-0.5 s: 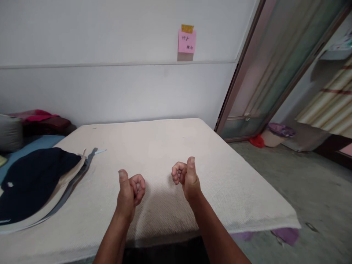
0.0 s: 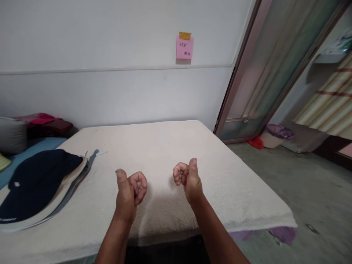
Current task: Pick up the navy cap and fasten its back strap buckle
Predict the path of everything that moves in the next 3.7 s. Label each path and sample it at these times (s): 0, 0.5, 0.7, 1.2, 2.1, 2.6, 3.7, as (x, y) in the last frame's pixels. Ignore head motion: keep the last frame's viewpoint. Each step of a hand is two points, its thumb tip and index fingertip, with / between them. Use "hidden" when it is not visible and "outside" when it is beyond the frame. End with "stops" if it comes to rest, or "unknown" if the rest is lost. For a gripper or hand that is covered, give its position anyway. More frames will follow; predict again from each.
left hand: (118, 171)/(145, 188) (165, 180)/(166, 188) (173, 187)/(177, 185) (175, 202)/(178, 190) (171, 208)/(173, 192) (160, 210)/(161, 196) (43, 207)/(48, 204)
right hand: (195, 158)/(176, 176) (173, 168)/(169, 176) (169, 171)/(165, 177) (174, 165)/(166, 171) (170, 167)/(159, 172) (158, 171)/(148, 177) (145, 177)/(140, 183)

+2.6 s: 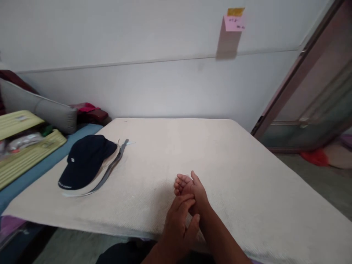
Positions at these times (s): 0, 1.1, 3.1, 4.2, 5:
navy baseball cap: (87, 159) (87, 159) hidden (231, 197) (204, 204)
left hand: (196, 217)/(199, 203) (88, 182)/(92, 181) unknown
right hand: (191, 171)/(181, 176) (176, 175)/(171, 180) (179, 179)/(174, 185) (254, 182)/(236, 176) (230, 188)/(213, 189)

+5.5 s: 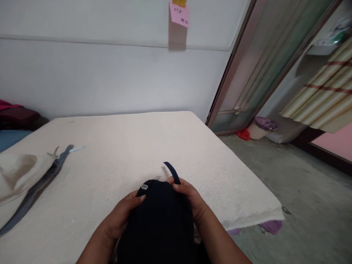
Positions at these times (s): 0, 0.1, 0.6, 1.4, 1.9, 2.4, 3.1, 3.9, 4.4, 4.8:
navy baseball cap: (157, 222) (160, 222) (160, 227) (152, 220) (144, 214) (151, 213) (155, 218) (153, 222) (154, 225) (154, 226)
left hand: (147, 195)/(154, 190) (150, 196)/(156, 185) (149, 189)/(155, 190) (144, 184)/(146, 181) (129, 178)/(129, 176) (138, 177)/(141, 178) (151, 178)/(156, 179) (151, 181)/(152, 182) (152, 183)/(151, 189) (152, 182)/(156, 187)
right hand: (173, 186)/(169, 185) (174, 188)/(170, 185) (172, 194)/(171, 192) (163, 173)/(161, 173) (165, 163)/(162, 168) (174, 164)/(172, 165) (163, 176)/(167, 180) (161, 181)/(162, 185) (162, 184)/(164, 187) (164, 177)/(168, 182)

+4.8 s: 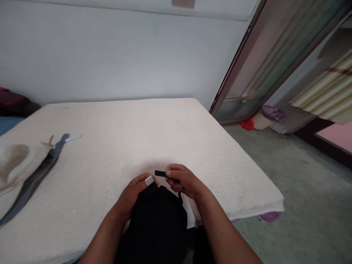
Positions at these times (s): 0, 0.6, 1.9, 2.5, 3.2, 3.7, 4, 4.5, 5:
navy baseball cap: (156, 223) (156, 224) (158, 229) (159, 231) (159, 233) (159, 235) (159, 236) (158, 233) (158, 230)
left hand: (154, 178)/(157, 182) (155, 178)/(156, 183) (158, 185)/(158, 190) (160, 186)/(161, 193) (162, 186)/(162, 191) (161, 185)/(163, 191) (162, 185)/(163, 194) (163, 185)/(167, 194) (160, 186)/(169, 188)
right hand: (166, 172)/(170, 177) (165, 178)/(168, 183) (169, 185)/(170, 187) (168, 185)/(169, 188) (169, 186)/(166, 189) (168, 186)/(167, 191) (168, 187)/(168, 191) (166, 185)/(162, 182) (163, 179)/(158, 179)

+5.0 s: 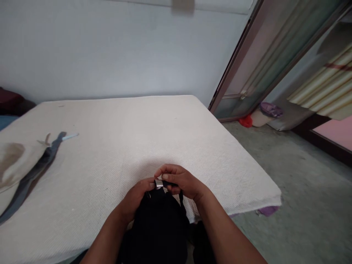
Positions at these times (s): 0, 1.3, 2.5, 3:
left hand: (159, 183)/(169, 185) (157, 185)/(160, 185) (162, 191)/(167, 188) (156, 180)/(159, 188)
right hand: (162, 176)/(157, 176) (159, 180)/(158, 179) (159, 187)/(159, 183) (159, 190)/(156, 183)

